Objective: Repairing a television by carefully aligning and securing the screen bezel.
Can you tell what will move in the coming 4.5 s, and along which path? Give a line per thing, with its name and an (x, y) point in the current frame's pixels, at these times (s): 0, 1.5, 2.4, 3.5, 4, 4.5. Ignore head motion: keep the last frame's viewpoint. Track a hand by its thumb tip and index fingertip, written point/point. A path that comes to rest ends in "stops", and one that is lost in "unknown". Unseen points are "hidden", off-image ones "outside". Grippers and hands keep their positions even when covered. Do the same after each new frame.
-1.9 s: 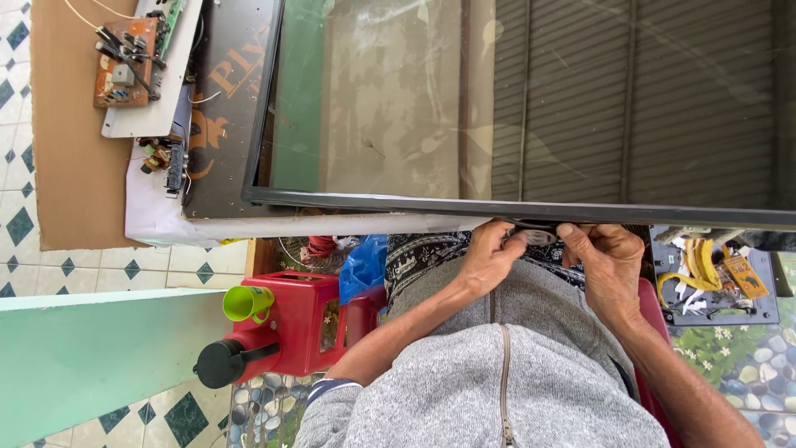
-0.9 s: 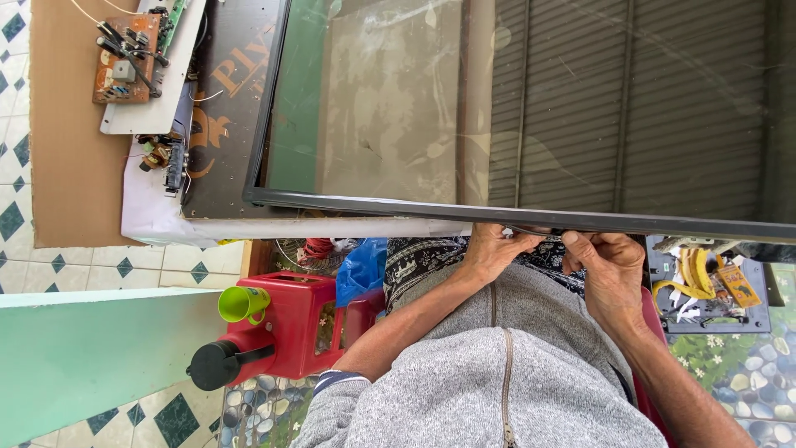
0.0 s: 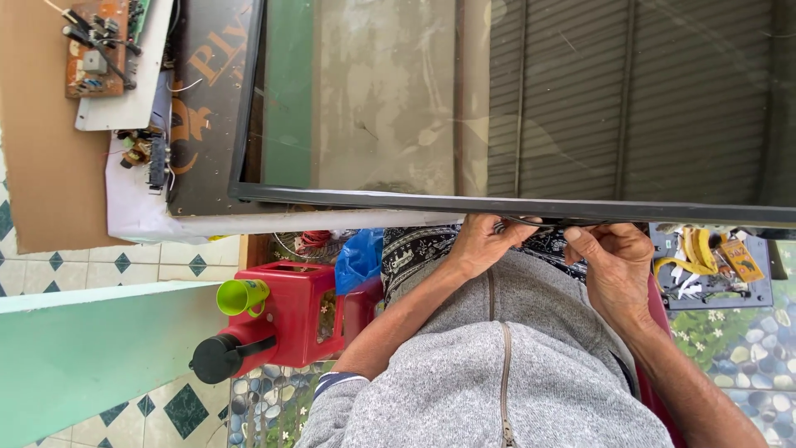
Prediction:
black tape-wrapped cable: (545, 225) (563, 218) (617, 222) (630, 221) stops
left hand: (535, 224)/(532, 231) (526, 229)/(533, 225) (617, 241)/(618, 214) (618, 229)/(625, 218) (618, 230)/(625, 221) (608, 231)/(620, 230)
right hand: (568, 230)/(575, 229) (621, 219)/(614, 227) (620, 230)/(620, 230) (614, 230)/(621, 233) (611, 232)/(622, 238) (608, 236)/(620, 243)

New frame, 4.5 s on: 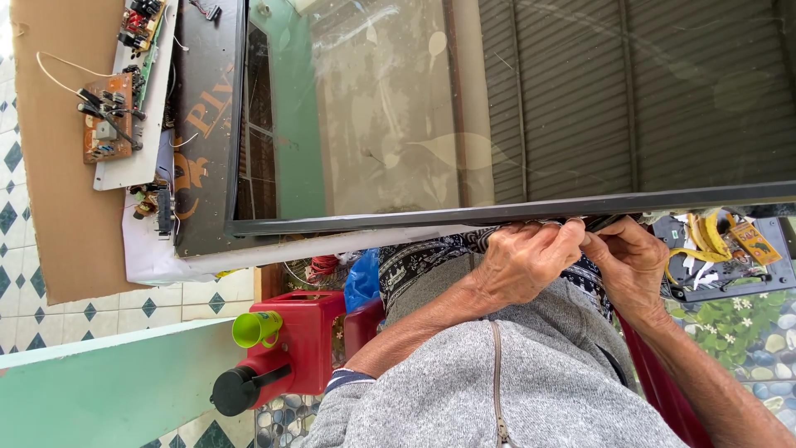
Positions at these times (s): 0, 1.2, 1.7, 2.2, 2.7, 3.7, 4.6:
black tape-wrapped cable: (591, 224) (567, 226) (568, 226) (531, 229) (515, 228) (512, 231) (509, 232)
left hand: (565, 231)/(575, 228) (495, 252)/(492, 235) (532, 231)/(526, 253) (486, 247)/(482, 241) (481, 240)/(476, 237) (483, 239)/(483, 231) (476, 238)/(461, 248)
right hand: (581, 235)/(594, 240) (586, 243)/(590, 239) (590, 246)/(594, 239) (584, 234)/(588, 243) (579, 241)/(568, 235) (562, 222)/(558, 225) (560, 233)/(554, 232)

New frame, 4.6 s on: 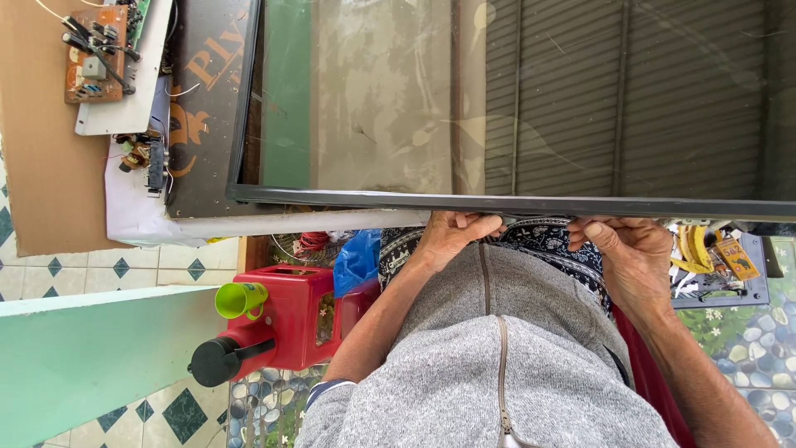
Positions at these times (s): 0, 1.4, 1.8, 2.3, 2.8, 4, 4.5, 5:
black tape-wrapped cable: (535, 220) (518, 222) (518, 217) (520, 220) (518, 222) (533, 219) (532, 216) (526, 217)
left hand: (498, 223)/(481, 232) (494, 240)/(493, 221) (496, 231)/(486, 230) (499, 234)/(495, 209) (497, 231)/(496, 211) (485, 219)/(488, 212) (491, 223)/(480, 229) (486, 217)/(487, 223)
right hand: (590, 226)/(582, 224) (582, 210)/(566, 229) (569, 214)/(570, 232) (561, 211)/(565, 209) (554, 219)/(555, 213) (612, 205)/(615, 200) (618, 213)/(616, 220) (621, 205)/(614, 213)

